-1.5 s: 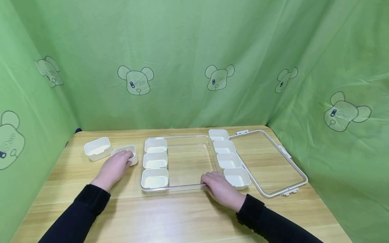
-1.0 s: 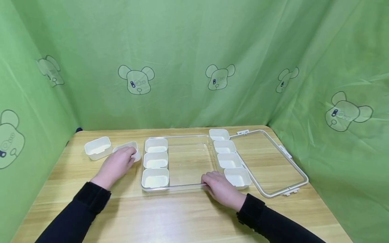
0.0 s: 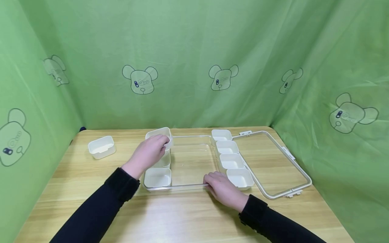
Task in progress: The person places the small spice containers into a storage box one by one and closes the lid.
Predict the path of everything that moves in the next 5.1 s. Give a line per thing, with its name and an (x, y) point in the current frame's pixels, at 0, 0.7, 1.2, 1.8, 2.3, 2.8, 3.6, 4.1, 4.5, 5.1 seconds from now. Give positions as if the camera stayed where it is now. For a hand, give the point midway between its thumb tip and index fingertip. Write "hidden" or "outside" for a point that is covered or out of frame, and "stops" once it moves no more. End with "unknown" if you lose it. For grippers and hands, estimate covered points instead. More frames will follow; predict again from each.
small white spice container: (159, 137) (176, 138) (179, 140) (181, 144) stops
left hand: (176, 145) (190, 144) (192, 145) (195, 148) (194, 150) (194, 149) (189, 148) (179, 142) (161, 139) (131, 143)

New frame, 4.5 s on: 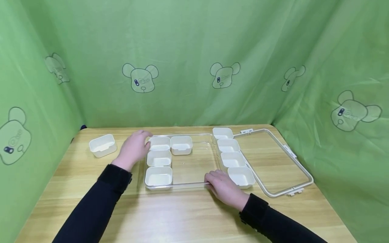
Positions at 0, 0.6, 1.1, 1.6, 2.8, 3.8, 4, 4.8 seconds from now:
small white spice container: (103, 145) (103, 145) (102, 144) (103, 144) (109, 148) (129, 142) (134, 141) (165, 145)
left hand: (162, 139) (132, 142) (122, 147) (120, 149) (126, 148) (145, 146) (151, 147) (180, 151)

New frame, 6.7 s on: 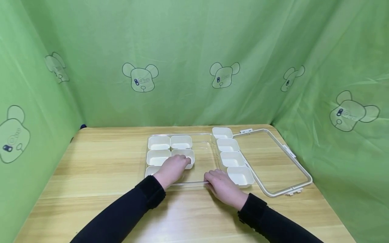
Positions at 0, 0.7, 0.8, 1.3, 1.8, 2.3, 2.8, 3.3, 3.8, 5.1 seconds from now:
left hand: (194, 165) (194, 164) (194, 164) (195, 160) (167, 154) (155, 156) stops
right hand: (215, 184) (215, 184) (215, 184) (215, 184) (215, 184) (215, 184) (215, 184) (214, 184) (228, 174) (244, 185)

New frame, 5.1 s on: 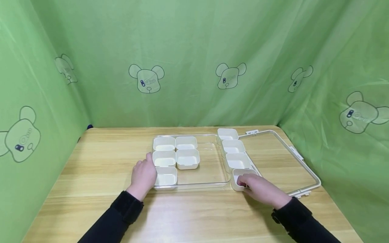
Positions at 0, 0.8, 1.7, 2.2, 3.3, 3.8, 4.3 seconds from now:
small white spice container: (244, 179) (245, 180) (233, 146) (218, 138) (208, 144) stops
right hand: (250, 187) (255, 184) (245, 151) (228, 144) (216, 149) stops

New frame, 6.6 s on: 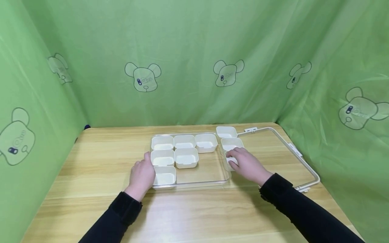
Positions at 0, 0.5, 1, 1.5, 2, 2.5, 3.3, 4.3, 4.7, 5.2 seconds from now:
small white spice container: (232, 161) (235, 160) (236, 160) (236, 160) (238, 160) (237, 151) (219, 148) (209, 156) stops
right hand: (236, 159) (242, 166) (242, 167) (243, 167) (245, 165) (244, 156) (226, 155) (216, 161) stops

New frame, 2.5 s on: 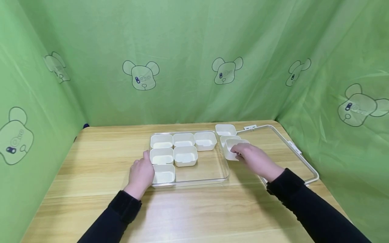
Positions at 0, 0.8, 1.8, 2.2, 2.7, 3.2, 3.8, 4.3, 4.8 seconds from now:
small white spice container: (236, 149) (218, 147) (208, 154) stops
right hand: (243, 154) (225, 153) (215, 159) (215, 161) (215, 161) (214, 160) (214, 156) (223, 148) (233, 145)

